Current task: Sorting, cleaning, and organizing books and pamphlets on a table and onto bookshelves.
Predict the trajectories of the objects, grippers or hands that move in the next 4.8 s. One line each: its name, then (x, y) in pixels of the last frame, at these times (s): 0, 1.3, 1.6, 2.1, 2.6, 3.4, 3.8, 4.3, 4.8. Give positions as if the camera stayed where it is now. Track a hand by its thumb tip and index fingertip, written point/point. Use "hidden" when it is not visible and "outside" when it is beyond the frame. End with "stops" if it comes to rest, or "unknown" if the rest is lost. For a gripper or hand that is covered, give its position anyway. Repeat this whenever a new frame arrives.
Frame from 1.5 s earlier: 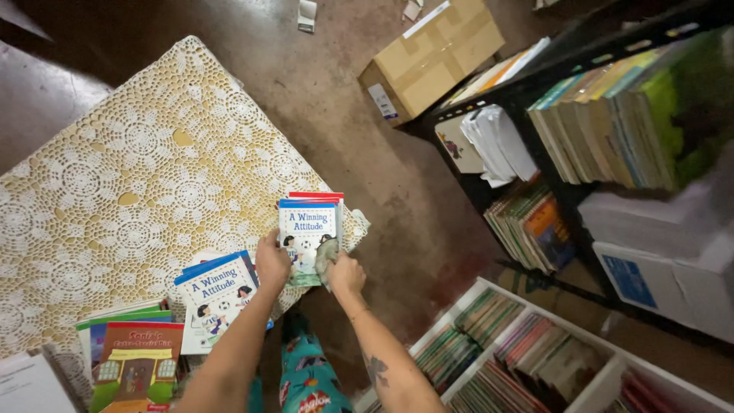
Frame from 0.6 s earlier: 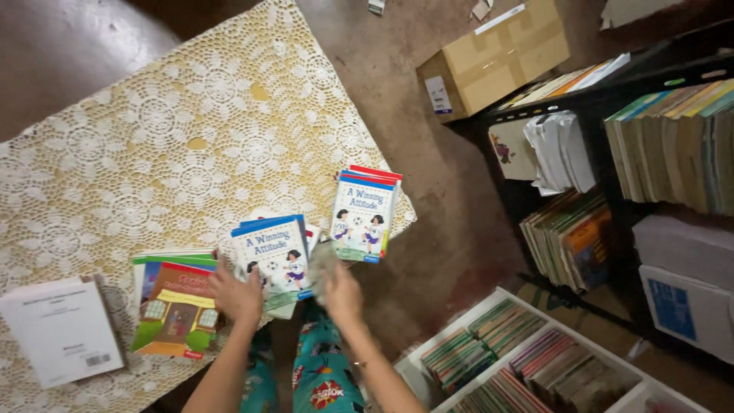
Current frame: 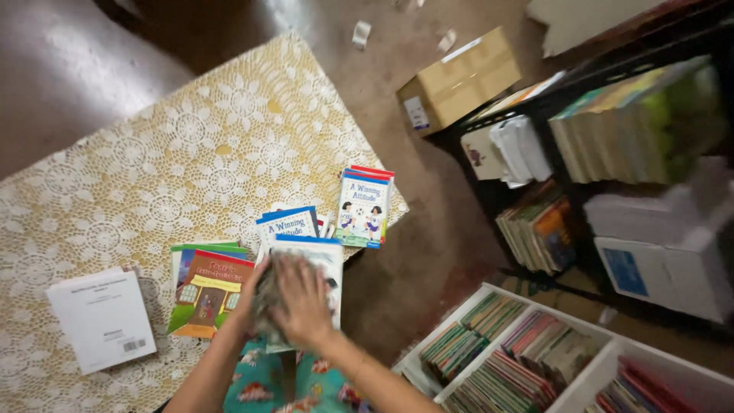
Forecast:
grey cleaning cloth: (275, 296) (313, 254) (323, 261) (336, 263) (337, 224) (398, 254) (383, 231) (372, 226) (368, 235)
A Winning Attitude book: (307, 289) (327, 307) (317, 289) (330, 281) (329, 281) (387, 245) (382, 214) (371, 204) (379, 204)
A Winning Attitude book: (289, 227) (289, 227) (289, 227) (289, 227) (289, 227) (289, 227) (289, 227) (289, 227) (298, 246)
left hand: (259, 261)/(282, 261) (286, 234)/(328, 216) (262, 218)/(313, 199) (331, 229)/(291, 198) (347, 237)/(339, 212) (349, 232)/(348, 221) (340, 212)/(337, 203) (337, 214)/(329, 209) (292, 242)/(259, 232)
right hand: (268, 307)/(279, 265) (315, 271)/(328, 233) (319, 286)/(328, 243) (353, 279)/(365, 243) (333, 244)/(343, 204) (395, 263)/(406, 264) (381, 237)/(390, 235) (370, 231)/(380, 235) (368, 244)/(374, 237)

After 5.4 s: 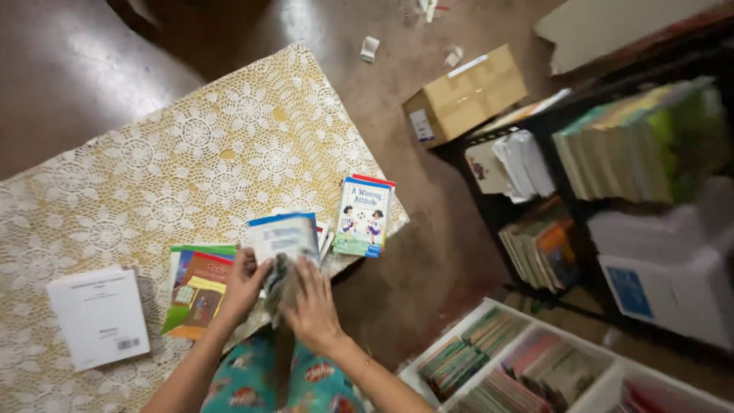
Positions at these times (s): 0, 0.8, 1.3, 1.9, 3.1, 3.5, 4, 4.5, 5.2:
grey cleaning cloth: (281, 285) (274, 250) (314, 237) (327, 266) (393, 209) (367, 248) (384, 246) (379, 241) (333, 275)
A Winning Attitude book: (286, 252) (315, 289) (341, 293) (329, 247) (400, 288) (356, 217) (379, 220) stops
blue mammoth book: hidden hidden hidden hidden (304, 247) (304, 247) (304, 247) (304, 247) (276, 263)
left hand: (268, 263)/(261, 255) (280, 224)/(331, 213) (293, 242)/(336, 195) (330, 188)/(332, 177) (374, 227)/(409, 212) (339, 205)/(332, 195) (346, 219)/(342, 209) (342, 222)/(338, 213) (260, 261)/(238, 253)
right hand: (280, 305)/(293, 266) (267, 291)/(261, 253) (287, 274)/(290, 229) (314, 289)/(345, 230) (380, 221)/(399, 182) (370, 263)/(373, 240) (381, 250)/(392, 251) (374, 246)/(386, 246) (334, 279)/(345, 273)

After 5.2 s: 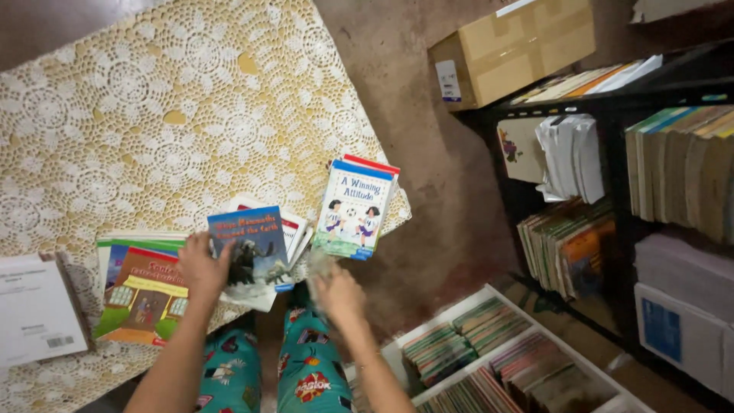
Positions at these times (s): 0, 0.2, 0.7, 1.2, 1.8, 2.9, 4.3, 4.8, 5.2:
grey cleaning cloth: (317, 270) (290, 277) (211, 291) (202, 351) (170, 369) outside (223, 313) (300, 264) (261, 269)
blue mammoth book: (250, 252) (240, 261) (278, 281) outside (199, 354) (286, 333) (209, 274) (229, 229) (273, 214)
left hand: (234, 244)/(209, 233) (222, 239)/(208, 235) (209, 257)/(240, 236) (175, 269)/(241, 217) (164, 259)/(208, 213) (234, 283)/(290, 256) (213, 246)/(267, 215) (179, 210)/(177, 197) (226, 206)/(221, 190)
right hand: (316, 276)/(331, 266) (289, 286)/(299, 273) (199, 311)/(216, 257) (224, 272)/(260, 212) (200, 338)/(195, 283) outside/(261, 355) (209, 328)/(239, 268) (286, 271)/(301, 252) (303, 235)/(313, 216)

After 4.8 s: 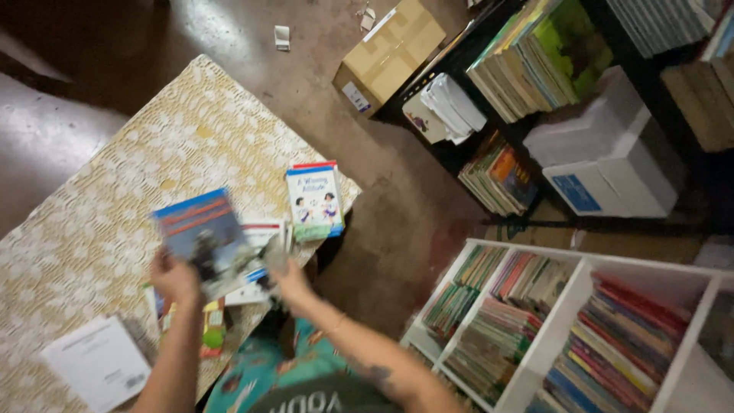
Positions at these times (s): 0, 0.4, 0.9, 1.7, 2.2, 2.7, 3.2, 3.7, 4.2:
grey cleaning cloth: (275, 257) (247, 271) stops
blue mammoth book: (210, 247) (235, 229) (307, 219) (314, 231) hidden hidden hidden hidden (321, 252)
stack of thin books with red back cover: (315, 201) (315, 201) (315, 201) (318, 208) (311, 175) (312, 175) (307, 182) (308, 191) (336, 245)
left hand: (169, 256)/(165, 247) (203, 237)/(196, 227) (288, 224)/(281, 219) (301, 226)/(285, 213) (296, 196)/(275, 181) (296, 209)/(283, 193) (295, 223)/(272, 192) (293, 219)/(279, 199) (302, 242)/(284, 224)
right hand: (268, 269)/(276, 255) (269, 234)/(275, 223) (328, 229)/(335, 214) (323, 240)/(326, 232) (319, 218)/(319, 197) (319, 211)/(321, 191) (312, 219)/(319, 195) (313, 214)/(319, 200) (335, 271)/(326, 260)

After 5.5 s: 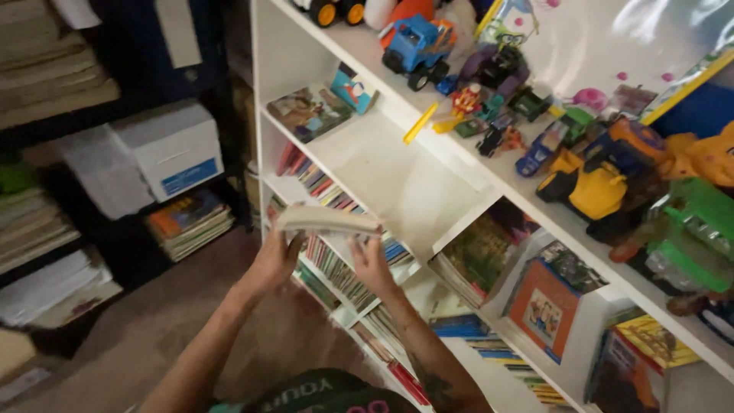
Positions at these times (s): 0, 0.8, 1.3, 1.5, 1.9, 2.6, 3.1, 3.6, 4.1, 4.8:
blue mammoth book: hidden (408, 85) (433, 75) (443, 81) hidden hidden hidden (348, 131) hidden hidden
stack of thin books with red back cover: (328, 224) (411, 80) (433, 75) (443, 81) hidden hidden hidden (348, 131) hidden hidden
left hand: (303, 236)/(297, 206) (381, 88)/(386, 65) (408, 79)/(417, 50) (429, 70)/(431, 62) (440, 74)/(443, 62) (414, 93)/(413, 69) (319, 133)/(312, 98) (158, 217)/(133, 186) outside outside
right hand: (351, 239)/(357, 222) (414, 113)/(426, 102) (441, 102)/(456, 87) (459, 87)/(465, 86) (462, 97)/(470, 97) (427, 106)/(451, 102) (361, 148)/(391, 131) (206, 217)/(225, 181) (108, 382)/(92, 343) outside

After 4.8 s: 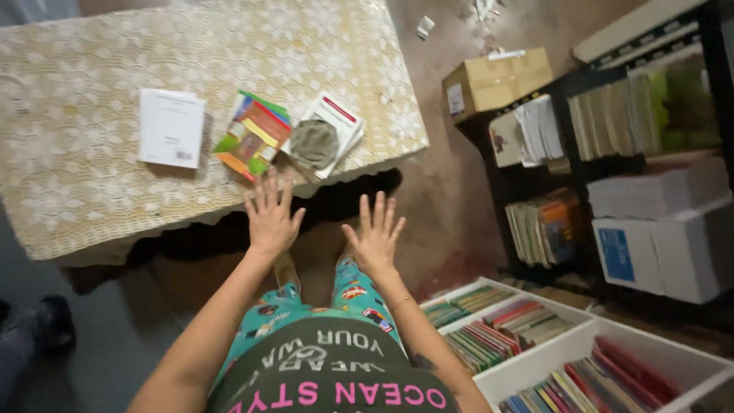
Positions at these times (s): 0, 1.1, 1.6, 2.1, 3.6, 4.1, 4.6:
grey cleaning cloth: (313, 143) (310, 152) (316, 162) (335, 197) (324, 161) stops
white Scavenger Hunt booklet: (327, 131) (327, 131) (327, 139) (325, 149) (394, 209) (368, 221) (360, 225)
left hand: (303, 212)/(287, 172) (289, 177)/(281, 151) (301, 140)/(298, 127) (308, 148)/(300, 127) (364, 194)/(372, 174) (364, 215)/(365, 211) (353, 218)/(352, 218)
right hand: (346, 224)/(369, 195) (301, 171)/(306, 142) (306, 175)/(304, 157) (343, 184)/(342, 183) (355, 199)/(376, 194) (363, 228)/(376, 233) (357, 233)/(368, 240)

